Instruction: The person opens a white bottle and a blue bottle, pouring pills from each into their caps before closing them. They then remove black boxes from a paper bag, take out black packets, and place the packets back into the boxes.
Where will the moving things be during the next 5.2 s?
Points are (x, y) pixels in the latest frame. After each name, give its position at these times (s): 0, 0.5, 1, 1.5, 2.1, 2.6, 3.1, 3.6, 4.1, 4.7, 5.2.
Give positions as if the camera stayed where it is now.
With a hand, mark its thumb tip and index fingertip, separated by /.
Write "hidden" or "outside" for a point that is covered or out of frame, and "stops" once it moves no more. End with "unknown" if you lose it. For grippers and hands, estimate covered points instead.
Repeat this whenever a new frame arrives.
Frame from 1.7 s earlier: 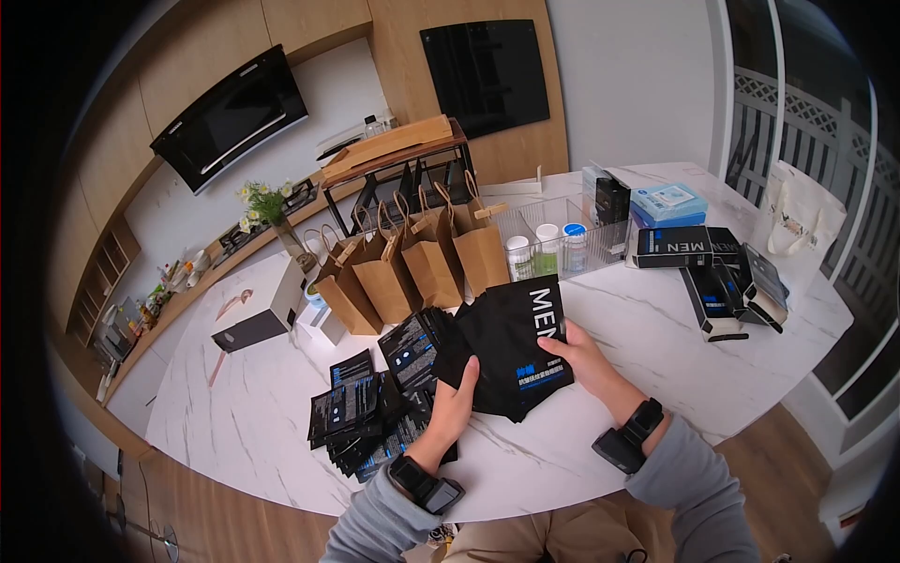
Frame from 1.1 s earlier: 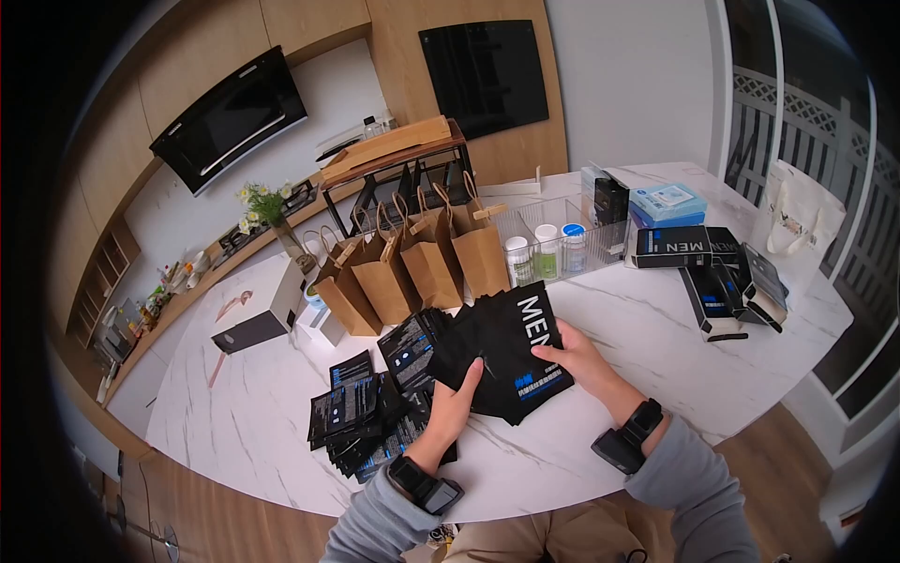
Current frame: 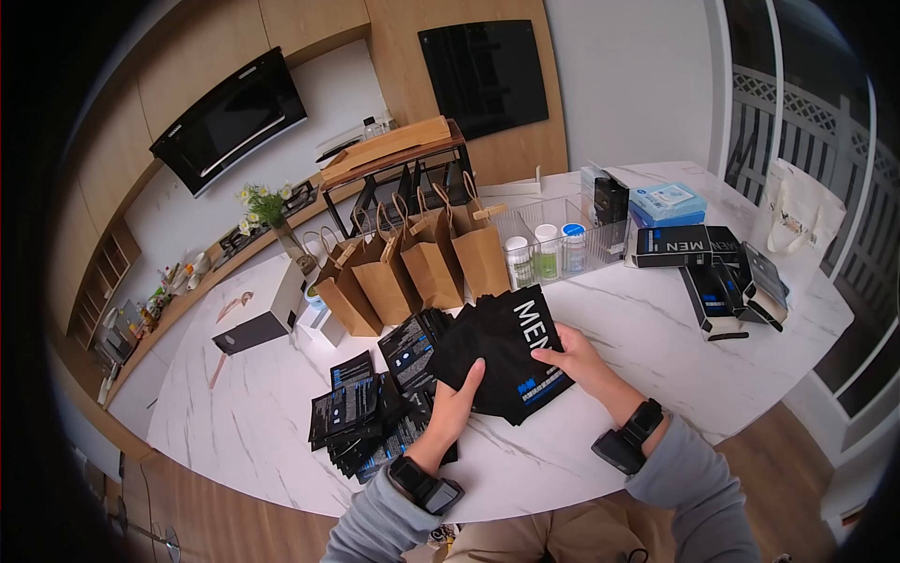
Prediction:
stack of black MEN packets: (502, 355) (525, 318) (508, 317) (502, 323) (506, 331) (503, 330) (504, 334) (507, 327) (506, 328) (518, 327) (518, 327)
left hand: (480, 363)/(472, 346) (479, 362)/(489, 357) (469, 363)/(421, 323) (480, 371)/(428, 328) (488, 370)/(476, 359) (481, 365)/(476, 358) (488, 371)/(479, 360) (475, 365)/(461, 357) (475, 360)/(411, 328) (481, 362)/(483, 367) (480, 361)/(485, 361)
right hand: (532, 353)/(528, 334) (562, 321)/(562, 305) (559, 323)/(558, 307) (555, 328)/(549, 311) (550, 334)/(541, 315) (550, 333)/(544, 313) (551, 332)/(545, 311) (556, 326)/(553, 307) stops

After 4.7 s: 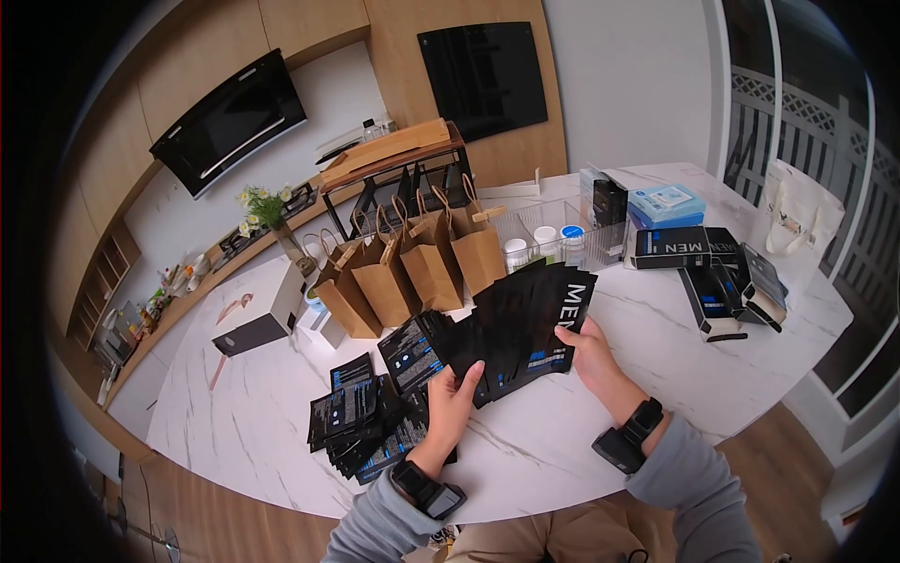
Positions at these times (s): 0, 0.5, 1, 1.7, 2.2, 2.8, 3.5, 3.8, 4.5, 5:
stack of black MEN packets: (517, 329) (517, 329) (503, 349) (501, 365) (501, 364) (507, 344) (513, 356) (512, 355) (537, 386) (546, 409)
left hand: (480, 364)/(482, 369) (479, 362)/(484, 363) (516, 395)/(503, 358) (505, 386)/(451, 339) (503, 381)/(481, 348) (504, 378)/(487, 352) (511, 381)/(493, 355) (508, 377)/(494, 354) (520, 399)/(513, 372) (529, 422)/(530, 396)
right hand: (556, 329)/(554, 307) (555, 329)/(554, 308) (530, 360)/(531, 319) (511, 385)/(525, 330) (513, 385)/(512, 357) (516, 381)/(510, 364) (520, 361)/(516, 359) (520, 361)/(514, 357) (556, 336)/(550, 342) (557, 391)/(551, 386)

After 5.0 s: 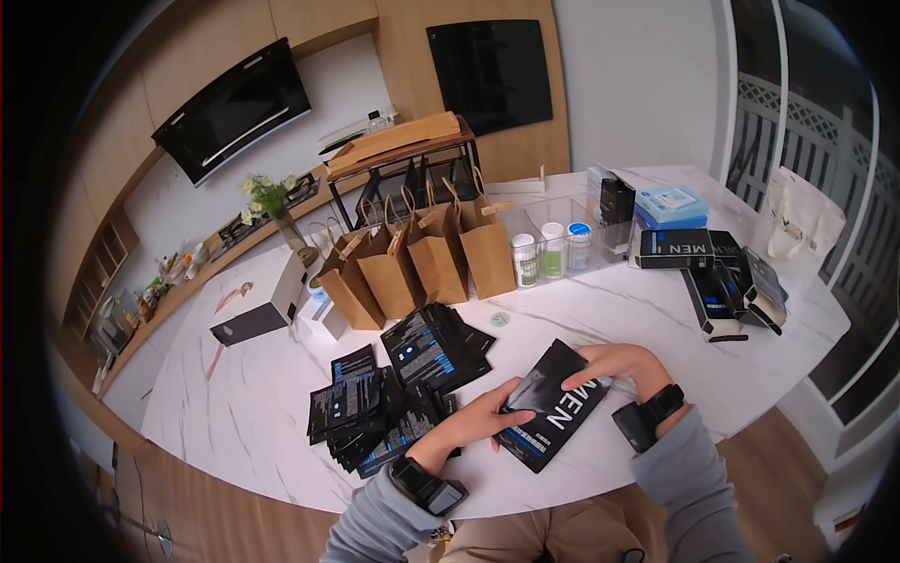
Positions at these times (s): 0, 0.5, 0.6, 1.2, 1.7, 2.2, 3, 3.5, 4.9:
stack of black MEN packets: (551, 404) (547, 400) (548, 394) (584, 285) (529, 360) (533, 356) (530, 350) (528, 344) (455, 304)
black MEN box with open flap: (765, 286) (765, 286) (765, 286) (765, 286) (765, 286) (765, 286) (767, 280) (756, 281) (496, 346)
left hand: (536, 416)/(536, 391) (535, 405)/(532, 388) (529, 395)/(526, 380) (482, 351)/(500, 341) (511, 370)/(493, 354) (506, 368)/(490, 348) (500, 365)/(489, 351) (496, 363)/(487, 348) (421, 332)/(424, 324)
right hand: (563, 386)/(556, 381) (558, 379)/(553, 376) (559, 373)/(553, 369) (607, 289)/(604, 285) (551, 344)/(544, 333) (561, 341)/(553, 333) (766, 317)/(771, 275) (790, 291)/(790, 276) (523, 404)/(502, 406)

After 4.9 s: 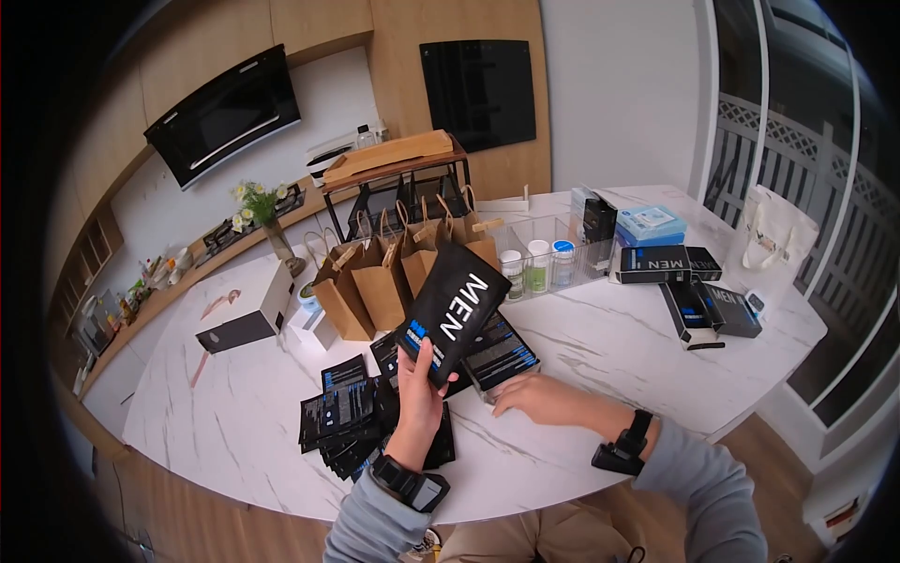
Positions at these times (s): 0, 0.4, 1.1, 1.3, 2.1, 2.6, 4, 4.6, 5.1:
stack of black MEN packets: (454, 312) (505, 345) (527, 370) (529, 365) (569, 303) (563, 306) (583, 290) stops
black MEN box with open flap: (494, 352) (493, 323) (493, 323) (493, 323) (500, 343) (500, 344) (495, 319) (518, 336) (506, 351)
left hand: (423, 339)/(424, 331) (473, 357)/(461, 342) (507, 380)/(479, 352) (499, 369)/(479, 347) (501, 388)/(493, 375) (503, 385)/(483, 355) (489, 371)/(479, 339) (490, 382)/(487, 365) (506, 395)/(497, 391)
right hand: (517, 409)/(498, 411) (579, 312)/(548, 338) (552, 365)/(543, 363) (554, 359)/(544, 355) (588, 315)/(588, 317) (582, 319)/(581, 322) (600, 311)/(597, 316) stops

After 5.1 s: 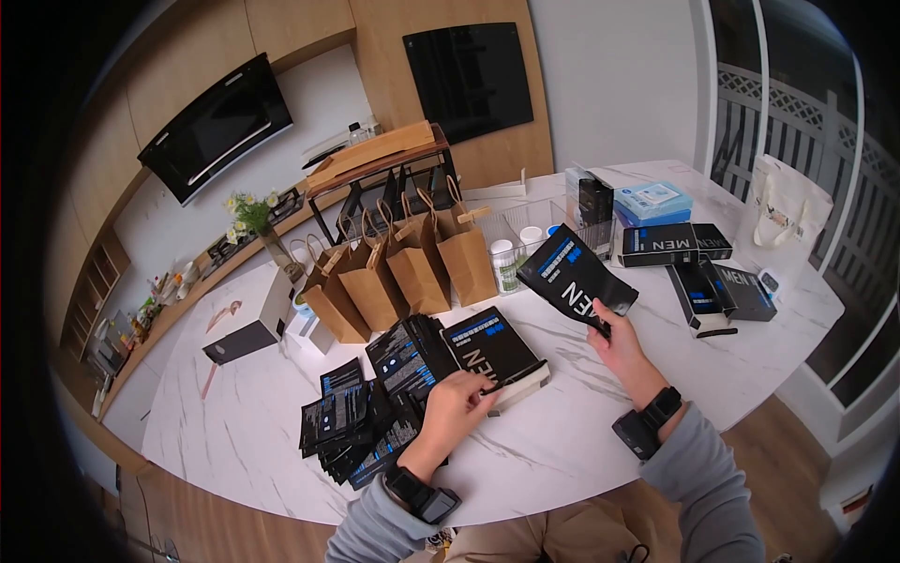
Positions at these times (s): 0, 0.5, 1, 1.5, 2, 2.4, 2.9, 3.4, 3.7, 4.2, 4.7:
stack of black MEN packets: (577, 281) (574, 283) (574, 282) (554, 298) (536, 386) (530, 384) (528, 378) (528, 374) (536, 395) (530, 372) (530, 370)
black MEN box with open flap: (491, 352) (497, 361) (418, 313) (425, 343) (425, 343) (430, 342) (427, 337) (427, 336) (430, 335) (440, 327) (446, 326)
left hand: (495, 397)/(486, 393) (491, 419)/(486, 415) (426, 385)/(424, 398) (444, 368)/(438, 347) (460, 381)/(462, 356) (460, 390)/(466, 347) (455, 389)/(461, 336) (450, 384)/(457, 330) stops
right hand: (596, 301)/(594, 307) (596, 301)/(594, 310) (596, 302)/(592, 308) (582, 313)/(581, 316) (556, 376)/(554, 371) (553, 377)/(550, 372) (550, 370)/(548, 367) (553, 370)/(549, 360) (557, 374)/(553, 365) (555, 361)/(551, 357) (555, 360)/(552, 357)

